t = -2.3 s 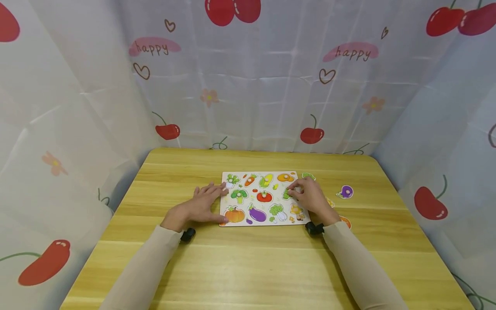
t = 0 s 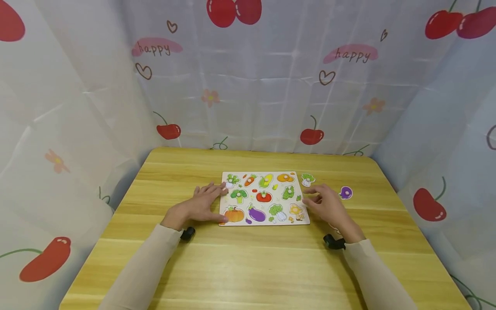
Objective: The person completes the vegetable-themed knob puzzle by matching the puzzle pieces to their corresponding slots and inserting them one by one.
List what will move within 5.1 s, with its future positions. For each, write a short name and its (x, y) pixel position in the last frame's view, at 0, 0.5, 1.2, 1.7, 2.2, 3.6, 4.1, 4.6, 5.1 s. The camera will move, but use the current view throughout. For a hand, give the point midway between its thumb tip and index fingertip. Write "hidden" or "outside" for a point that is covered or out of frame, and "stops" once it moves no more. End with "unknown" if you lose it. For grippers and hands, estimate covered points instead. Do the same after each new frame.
orange pumpkin puzzle piece: (343, 223) (343, 223) (337, 224) (334, 221) (328, 220) (322, 220) (317, 217) (314, 210) (298, 205)
right hand: (306, 197) (322, 205) (339, 222) (337, 224) (329, 220) (326, 222) (321, 219) (318, 213) (302, 208)

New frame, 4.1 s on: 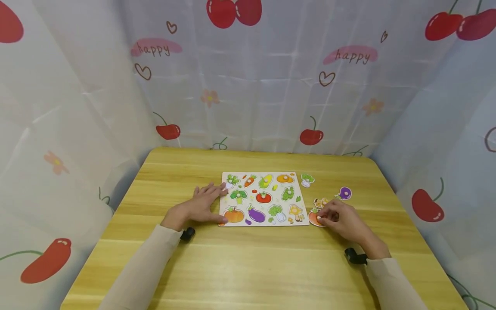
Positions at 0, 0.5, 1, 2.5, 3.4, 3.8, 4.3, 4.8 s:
orange pumpkin puzzle piece: (317, 218) (313, 211) (297, 206) (257, 209) (235, 215) stops
right hand: (320, 219) (318, 214) (302, 209) (261, 211) (238, 216) stops

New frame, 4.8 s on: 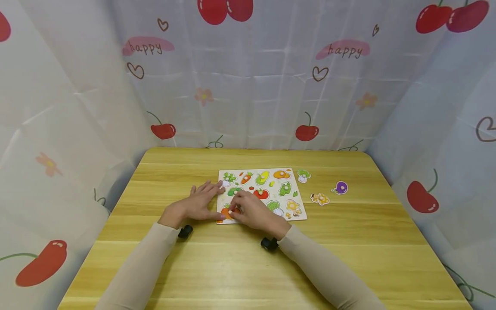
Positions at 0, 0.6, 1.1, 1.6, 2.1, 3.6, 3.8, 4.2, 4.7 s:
purple eggplant puzzle piece: (341, 188) (341, 188) (341, 188) (341, 188) (341, 188) (336, 188) (335, 188) (332, 187) (323, 188)
right hand: (232, 213) (244, 205) (267, 196) (300, 185) (330, 184) (340, 188) (339, 188) (336, 189) (327, 190)

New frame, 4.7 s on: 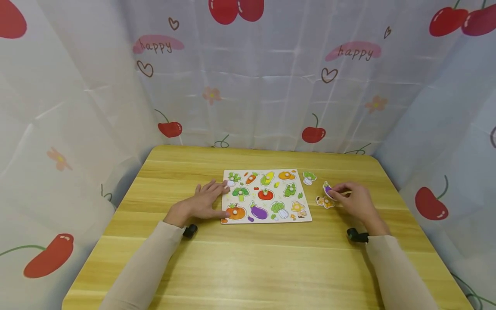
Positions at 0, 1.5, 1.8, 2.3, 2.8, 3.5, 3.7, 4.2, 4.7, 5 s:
purple eggplant puzzle piece: (329, 191) (287, 201) (277, 205) (261, 210) stops
right hand: (332, 192) (289, 203) (277, 207) (263, 211) (258, 212) (256, 212) (256, 212) stops

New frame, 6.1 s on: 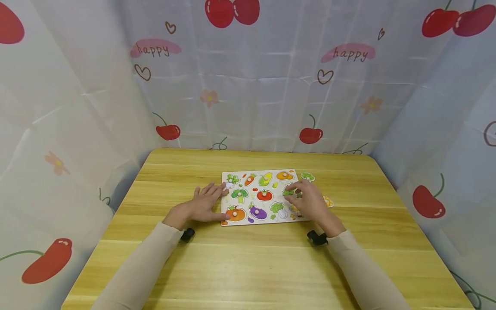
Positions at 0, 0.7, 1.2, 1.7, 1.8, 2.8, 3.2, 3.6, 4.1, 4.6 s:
green and white cabbage puzzle piece: (308, 177) (308, 177) (308, 177) (307, 178) (307, 178) (308, 180) (307, 182) (303, 184) (292, 191) (287, 200)
right hand: (288, 195) (305, 184) (309, 179) (308, 179) (309, 179) (311, 180) (311, 183) (306, 185) (297, 192) (291, 201)

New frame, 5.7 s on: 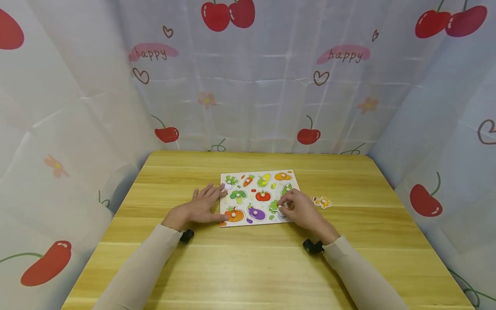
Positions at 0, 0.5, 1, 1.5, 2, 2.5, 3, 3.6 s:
right hand: (281, 209) (280, 210) (281, 210) (280, 211) (280, 212) (280, 211) (286, 209) (305, 203)

